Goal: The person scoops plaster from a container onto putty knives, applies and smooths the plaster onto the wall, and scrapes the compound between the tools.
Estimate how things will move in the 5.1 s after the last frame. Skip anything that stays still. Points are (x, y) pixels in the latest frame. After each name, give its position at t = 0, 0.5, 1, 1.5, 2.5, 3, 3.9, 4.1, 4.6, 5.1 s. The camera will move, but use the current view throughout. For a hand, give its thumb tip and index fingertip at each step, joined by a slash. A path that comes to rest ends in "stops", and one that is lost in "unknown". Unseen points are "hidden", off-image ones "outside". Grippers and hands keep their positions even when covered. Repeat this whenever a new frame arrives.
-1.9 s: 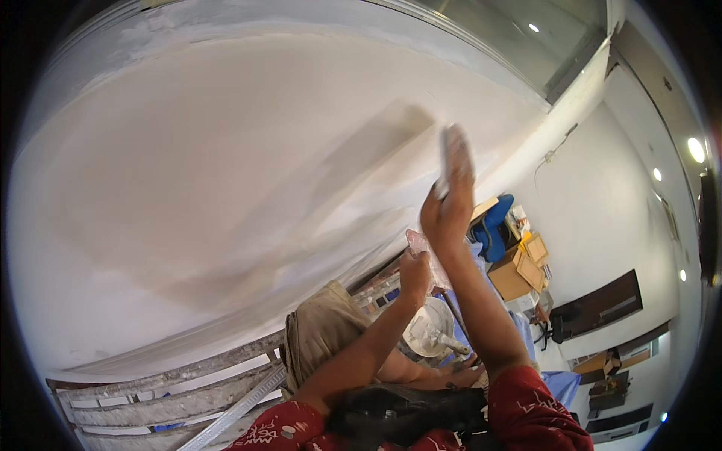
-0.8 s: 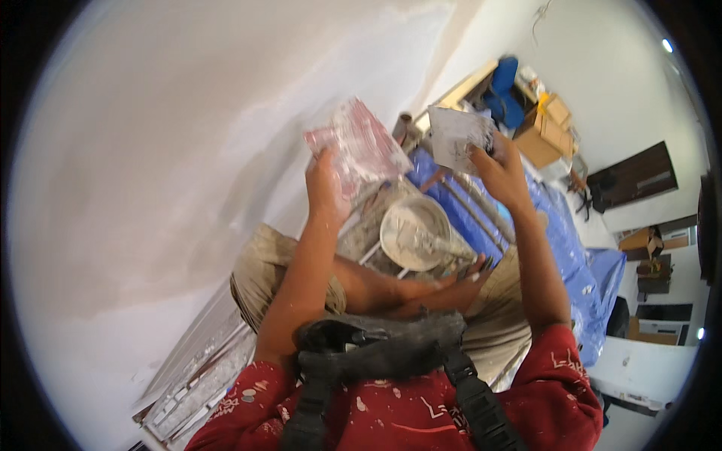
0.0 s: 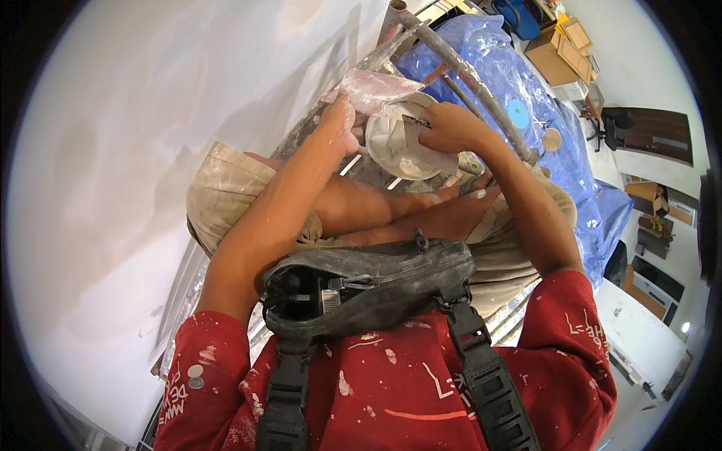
red plastic scraper: (376, 89) (373, 86) (371, 85) (376, 86) (360, 59) (396, 49) (378, 53) (359, 42) (336, 53) (370, 56)
wide metal scraper blade: (411, 122) (394, 141) (391, 144) (391, 135) hidden (138, 4) (139, 84) hidden hidden outside
left hand: (351, 90)/(364, 98) (344, 83)/(370, 92) (349, 81)/(360, 87) (357, 85)/(378, 92) (377, 55)/(384, 65) (374, 56)/(377, 65) (366, 57)/(367, 54) (376, 55)/(373, 50) (354, 47)/(362, 50) (355, 48)/(367, 60)
right hand: (431, 137)/(435, 131) (415, 154)/(416, 150) (411, 156)/(412, 151) (404, 149)/(411, 142) unknown

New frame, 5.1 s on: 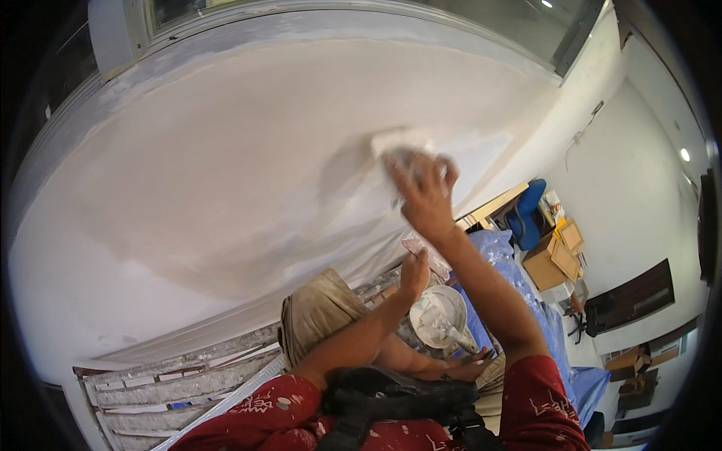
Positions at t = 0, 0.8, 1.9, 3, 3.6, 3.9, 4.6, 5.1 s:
red plastic scraper: (429, 255) (434, 251) (428, 257) (406, 252) (418, 233) (423, 239) (438, 277) (441, 281)
wide metal scraper blade: (403, 152) (490, 109) (431, 172) (512, 270) (398, 301) (387, 299) stops
narrow putty knife with handle: (457, 335) (457, 335) (457, 335) (457, 335) (457, 335) (457, 335) (449, 325) (455, 309)
left hand: (424, 247)/(423, 257) (425, 248)/(429, 253) (428, 257)/(427, 263) (394, 243)/(393, 239) (408, 243)/(411, 235) (419, 250)/(424, 249) (434, 290)/(429, 281) (441, 290)/(437, 275)
right hand: (410, 187)/(385, 159) (480, 130)/(489, 95) (435, 198)/(431, 164) (510, 268)/(505, 259) (396, 297)/(397, 289) (438, 315)/(448, 309) (453, 333)/(452, 325) (462, 319)/(460, 318)

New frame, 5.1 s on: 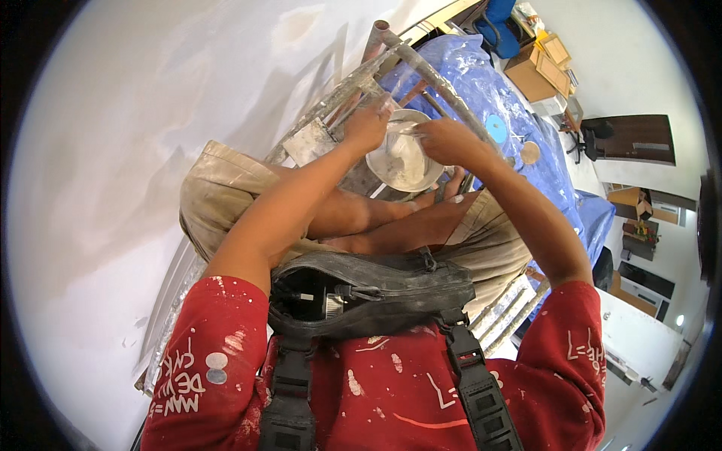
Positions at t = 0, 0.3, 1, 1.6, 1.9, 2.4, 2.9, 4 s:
red plastic scraper: (387, 99) (411, 117) (399, 96) (417, 98) (422, 108) (416, 86) (414, 84) (350, 61)
narrow putty knife with handle: (411, 132) (417, 171) (416, 168) (424, 156) (415, 153) (417, 123) (431, 165) (383, 154)
round plaster container: (404, 150) (408, 156) (405, 149) (415, 154) (416, 158) (411, 151) (405, 138) (377, 109)
left hand: (389, 110)/(379, 93) (378, 129)/(393, 104) (388, 112)/(388, 99) (400, 116)/(400, 105) (406, 126)/(408, 112) (405, 104)/(403, 102) (403, 101)/(405, 84) (352, 75)/(345, 71)
right hand: (426, 143)/(424, 142) (433, 191)/(434, 188) (431, 176)/(435, 177) (446, 158)/(445, 153) (434, 158)/(434, 156) (440, 131)/(424, 120) (452, 166)/(440, 155) (393, 163)/(394, 170)

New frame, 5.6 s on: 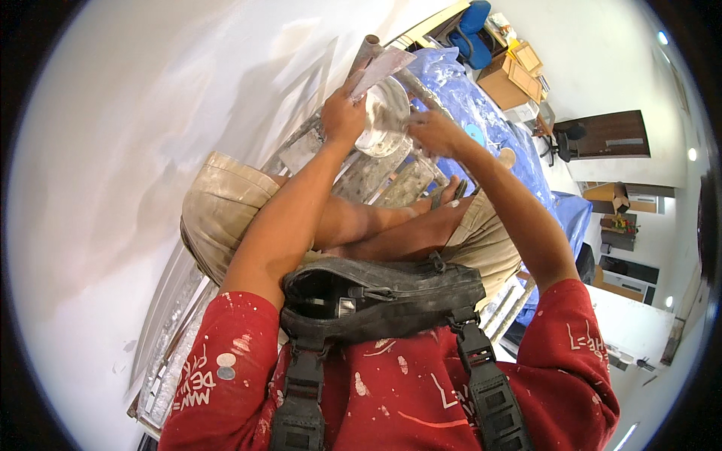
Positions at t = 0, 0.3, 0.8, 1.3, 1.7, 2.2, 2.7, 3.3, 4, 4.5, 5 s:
red plastic scraper: (381, 70) (387, 71) (389, 75) (347, 66) (354, 70) (344, 57) (374, 99) (367, 113) (351, 105) (354, 110) (350, 113)
narrow putty knife with handle: (404, 122) (384, 141) (409, 128) (382, 160) (389, 155) (427, 105) (426, 115) (417, 156) (435, 122) (398, 118) (398, 118)
round plaster container: (379, 116) (379, 114) (381, 118) (366, 113) (375, 117) (383, 146) stops
left hand: (370, 93)/(366, 72) (362, 94)/(362, 71) (362, 95)/(368, 69) (344, 81)/(340, 68) (346, 86)/(339, 81) (334, 60)/(332, 55) (346, 96)/(362, 84) (355, 111)/(362, 98) (335, 101)/(343, 90) (346, 106)/(348, 94) (347, 112)/(349, 105)
right hand: (412, 142)/(409, 136) (397, 141)/(395, 143) (422, 144)/(420, 129) (393, 174)/(393, 174) (401, 157)/(392, 167) (440, 129)/(429, 121) (420, 139)/(421, 106) (413, 169)/(419, 138) (436, 152)/(436, 129) (425, 163)/(411, 128) (431, 156)/(414, 132)

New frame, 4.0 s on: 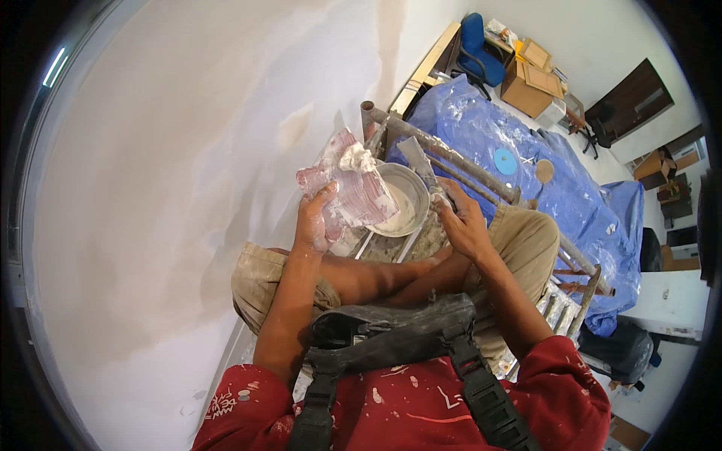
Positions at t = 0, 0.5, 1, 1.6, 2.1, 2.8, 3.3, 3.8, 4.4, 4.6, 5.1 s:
red plastic scraper: (349, 184) (352, 187) (354, 188) (361, 185) (356, 185) (358, 186) (355, 186) (355, 188) (340, 176) (336, 176) (328, 178)
narrow putty knife with handle: (426, 177) (392, 183) (391, 184) (397, 188) (398, 172) (388, 178) (381, 178) (380, 159) (414, 180) (432, 165) (378, 188)
left hand: (333, 185)/(340, 171) (343, 187)/(346, 174) (350, 189)/(353, 181) (356, 192)/(356, 187) (353, 189)/(354, 185) (354, 188)/(355, 184) (350, 187)/(352, 182) (338, 184)/(347, 172) (322, 182)/(330, 164) (322, 178)/(328, 163) (328, 181)/(327, 166)
right hand: (433, 206)/(430, 183) (428, 217)/(405, 190) (428, 211)/(409, 192) (434, 203)/(414, 186) (436, 194)/(413, 177) (426, 199)/(404, 181) (414, 203)/(394, 179) (412, 182)/(389, 161) (442, 203)/(420, 183) (458, 195)/(440, 174) (421, 206)/(394, 187)

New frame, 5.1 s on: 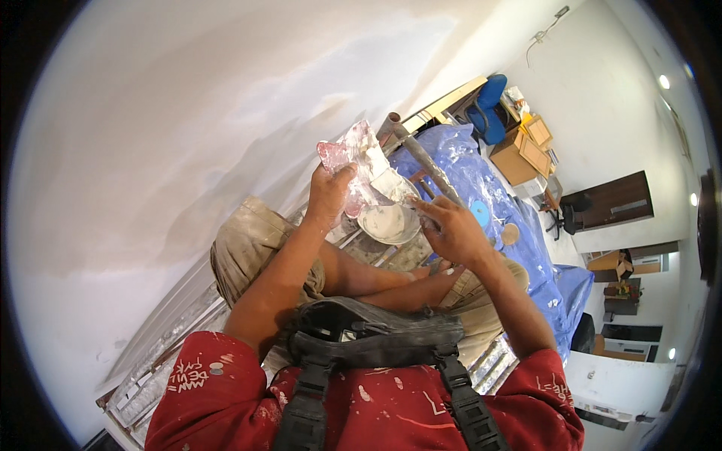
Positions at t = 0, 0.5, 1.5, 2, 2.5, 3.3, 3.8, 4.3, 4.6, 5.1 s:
red plastic scraper: (354, 166) (356, 168) (358, 166) (349, 159) (353, 163) (372, 168) (365, 156) (362, 160) (381, 167) (363, 158)
narrow putty knife with handle: (402, 193) (397, 195) (415, 177) (392, 181) (393, 181) (406, 150) (424, 188) (418, 168) (411, 147) (425, 156)
left hand: (355, 168)/(357, 155) (354, 171)/(355, 158) (353, 167)/(355, 156) (348, 164)/(349, 152) (351, 164)/(352, 152) (354, 160)/(368, 149) (347, 155)/(362, 141) (348, 157)/(359, 144) (358, 164)/(376, 154) (343, 156)/(357, 141)
right hand: (432, 221)/(417, 197) (425, 221)/(411, 200) (438, 206)/(426, 182) (418, 208)/(403, 188) (421, 207)/(408, 188) (429, 179)/(415, 152) (441, 209)/(430, 187) (436, 190)/(422, 171) (422, 174)/(418, 149) (444, 177)/(431, 165)

